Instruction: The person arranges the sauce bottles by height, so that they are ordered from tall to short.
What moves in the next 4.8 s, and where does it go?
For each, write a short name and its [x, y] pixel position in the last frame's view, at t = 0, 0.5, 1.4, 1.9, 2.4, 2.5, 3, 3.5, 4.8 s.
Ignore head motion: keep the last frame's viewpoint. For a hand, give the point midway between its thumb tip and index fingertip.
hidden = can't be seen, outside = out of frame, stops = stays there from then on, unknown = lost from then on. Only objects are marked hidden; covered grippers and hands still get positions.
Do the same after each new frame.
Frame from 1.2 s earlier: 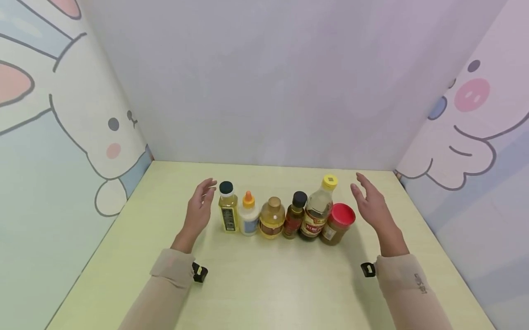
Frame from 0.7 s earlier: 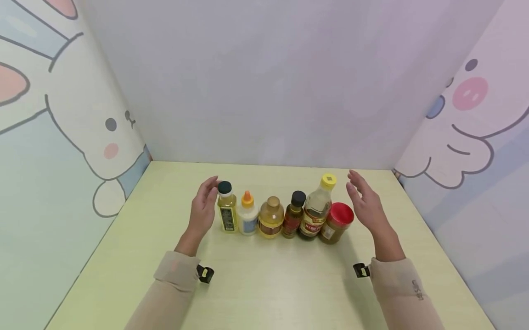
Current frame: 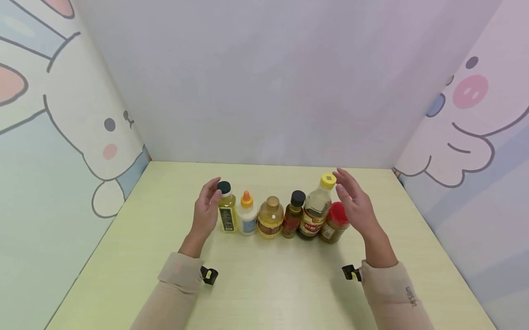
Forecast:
tall clear bottle with yellow cap: [315, 212] [315, 212] [315, 210] [315, 210] [314, 211] [314, 210] [314, 206] [314, 196] [299, 181]
right hand: [339, 178] [332, 179] [328, 179] [327, 180] [326, 179] [326, 179] [326, 172] [323, 162] [307, 147]

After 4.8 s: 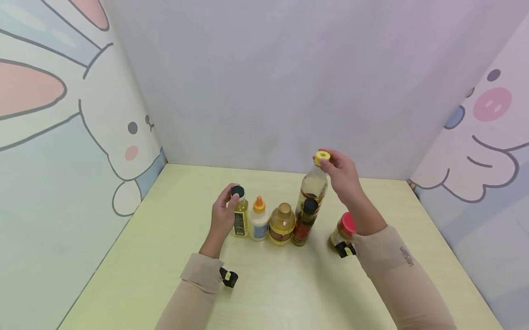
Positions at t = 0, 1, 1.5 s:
tall clear bottle with yellow cap: [312, 189] [297, 181] [289, 178]
right hand: [321, 155] [302, 144] [292, 141]

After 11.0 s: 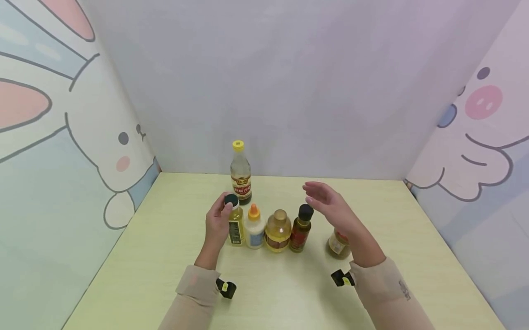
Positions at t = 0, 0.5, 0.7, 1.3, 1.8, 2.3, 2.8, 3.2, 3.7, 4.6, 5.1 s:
square oil bottle with dark green cap: [235, 222] [235, 221] [235, 221] [235, 222] [235, 221] [235, 222] [233, 219] [234, 214] [236, 205] [247, 190] [257, 187]
left hand: [230, 200] [229, 200] [230, 200] [229, 200] [232, 201] [231, 201] [230, 196] [231, 190] [235, 180] [248, 165] [257, 162]
right hand: [307, 193] [307, 206] [307, 208] [304, 211] stops

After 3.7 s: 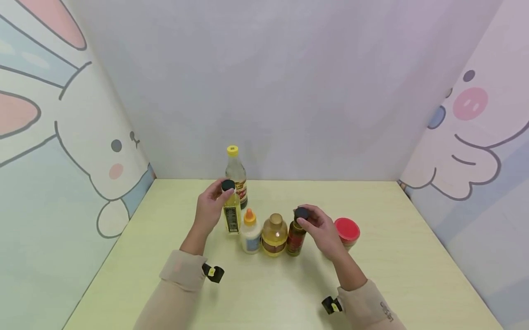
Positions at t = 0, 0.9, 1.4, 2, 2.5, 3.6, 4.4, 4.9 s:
square oil bottle with dark green cap: [231, 210] [242, 195] [252, 191] [256, 188] stops
left hand: [229, 185] [243, 170] [252, 166] [257, 162] stops

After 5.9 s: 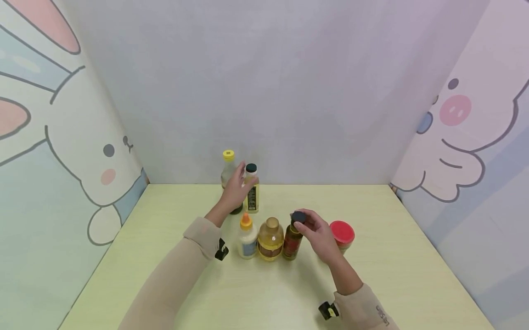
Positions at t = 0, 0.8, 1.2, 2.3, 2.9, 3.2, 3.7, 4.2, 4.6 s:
small dark bottle with black cap and red label: [293, 237] [293, 237] [293, 237] [293, 237] [293, 237] [293, 237] [292, 238] [292, 229] [292, 223]
left hand: [249, 170] [242, 181] [240, 189] [243, 215] [247, 222] stops
right hand: [296, 220] [296, 221] [296, 220] [296, 220] [296, 221] [296, 221] [295, 221] [295, 211] [295, 203]

